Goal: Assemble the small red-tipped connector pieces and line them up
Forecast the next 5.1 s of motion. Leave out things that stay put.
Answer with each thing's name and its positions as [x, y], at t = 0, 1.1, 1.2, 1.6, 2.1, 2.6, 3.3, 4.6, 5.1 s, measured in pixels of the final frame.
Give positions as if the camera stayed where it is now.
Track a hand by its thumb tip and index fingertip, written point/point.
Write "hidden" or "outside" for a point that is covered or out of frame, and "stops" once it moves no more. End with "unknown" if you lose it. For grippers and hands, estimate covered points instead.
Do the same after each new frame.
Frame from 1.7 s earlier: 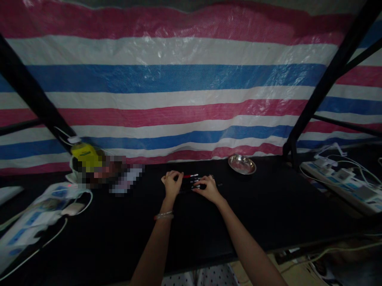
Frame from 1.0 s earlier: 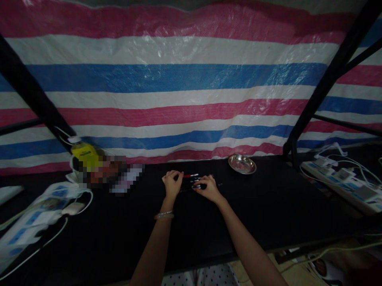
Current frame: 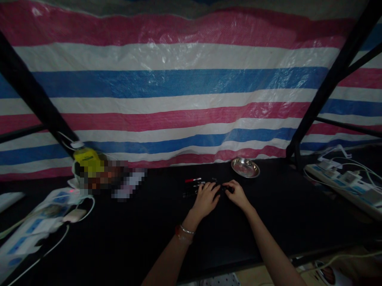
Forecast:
black pen with silver end: [196, 186] [196, 186] [196, 186] [196, 186] [196, 186] [196, 186] [196, 186] [201, 181] [203, 181]
left hand: [219, 196]/[222, 187] [218, 190]/[222, 187] [217, 189]/[221, 184] [218, 189]/[220, 188] [219, 190]/[221, 188] [219, 190]/[219, 190] [189, 178]/[186, 173] [197, 184]/[199, 179] [203, 183]/[204, 178]
right hand: [227, 190]/[222, 185] [220, 189]/[219, 189] [220, 188]/[219, 187] [220, 190]/[217, 189] [221, 188]/[219, 188] [219, 186]/[218, 186] [210, 178]/[211, 173] stops

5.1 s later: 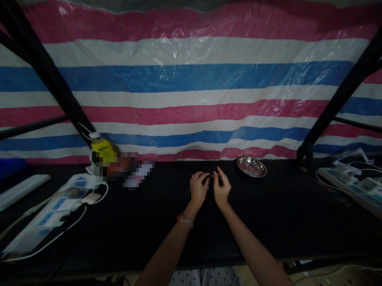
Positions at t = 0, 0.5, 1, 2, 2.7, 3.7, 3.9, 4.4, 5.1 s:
black pen with silver end: [208, 176] [208, 174] [209, 175] [203, 177] [200, 183] [198, 183] [198, 183] [198, 183] hidden
left hand: [208, 179]/[210, 174] [206, 177]/[207, 172] [210, 178]/[210, 175] [196, 171]/[195, 180] [190, 175]/[189, 181] [224, 193]/[227, 190] [223, 192]/[227, 190] [223, 191]/[225, 192] [218, 185]/[224, 181]
right hand: [217, 175]/[217, 167] [216, 176]/[213, 169] [215, 175]/[215, 172] [211, 176]/[211, 175] [208, 181]/[207, 180] [224, 178]/[219, 175] [222, 179]/[219, 177] [223, 177]/[221, 177] [224, 174]/[223, 175]

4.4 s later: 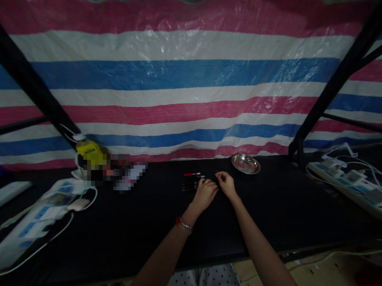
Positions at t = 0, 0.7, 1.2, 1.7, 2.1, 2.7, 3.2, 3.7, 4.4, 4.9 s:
left hand: [217, 189]/[220, 191] [212, 184]/[219, 180] [211, 180]/[212, 180] [203, 177]/[206, 172] [205, 178]/[208, 174] [208, 179]/[210, 177] [211, 180]/[213, 180] stops
right hand: [217, 175]/[215, 176] [218, 173]/[217, 173] [218, 170]/[216, 170] [214, 171]/[213, 171] [218, 171]/[217, 166] [212, 171]/[215, 171] [213, 169]/[216, 171] [214, 169]/[216, 171] [211, 169]/[214, 171] [211, 170]/[212, 172]

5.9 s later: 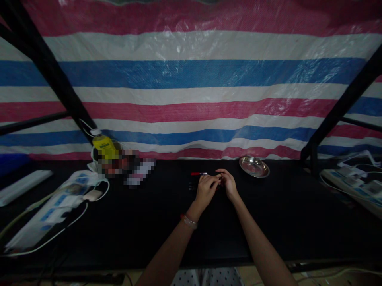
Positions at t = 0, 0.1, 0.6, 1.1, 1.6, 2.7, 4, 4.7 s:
dark blue pen with silver end: hidden hidden hidden hidden hidden [205, 176] [208, 174] [212, 172]
left hand: [219, 181]/[220, 182] [219, 180]/[220, 183] [219, 180]/[219, 182] [220, 181]/[220, 183] [220, 182]/[220, 183] [204, 176]/[199, 172] [203, 177]/[207, 171] [210, 176]/[213, 170]
right hand: [221, 174]/[217, 172] [221, 174]/[217, 172] [222, 174]/[217, 171] [223, 173]/[218, 170] [219, 174]/[213, 172] [213, 175]/[210, 177] [217, 177]/[211, 169] [218, 176]/[217, 164]

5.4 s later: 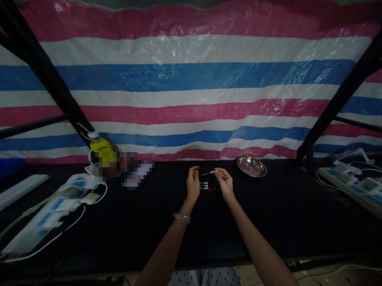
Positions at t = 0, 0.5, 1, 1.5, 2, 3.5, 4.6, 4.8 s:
dark blue pen with silver end: [206, 173] [200, 178] stops
left hand: [196, 171]/[199, 168] [188, 175]/[188, 171] [187, 177]/[187, 174] [185, 175]/[186, 174] [209, 187]/[210, 183] [209, 198]/[215, 194] [207, 192]/[212, 190] [208, 192]/[212, 190]
right hand: [215, 171]/[214, 170] [207, 178]/[207, 176] [207, 179]/[206, 178] [213, 182]/[212, 179] [212, 189]/[211, 186] [217, 194]/[214, 193] [216, 187]/[216, 186] [217, 188]/[217, 187]

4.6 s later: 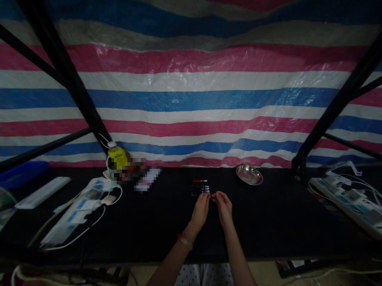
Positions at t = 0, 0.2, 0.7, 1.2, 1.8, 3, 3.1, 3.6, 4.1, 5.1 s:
small red tip piece: [212, 195] [212, 196] [211, 195] [214, 193] [208, 182] stops
left hand: [209, 197]/[213, 195] [209, 197]/[213, 195] [209, 199]/[213, 197] [206, 196]/[204, 190] [195, 185]/[192, 180] [194, 185]/[196, 181] stops
right hand: [216, 193]/[216, 192] [217, 194]/[218, 193] [212, 195]/[213, 193] [215, 191]/[218, 188] [208, 181]/[208, 178] [213, 184]/[212, 178] stops

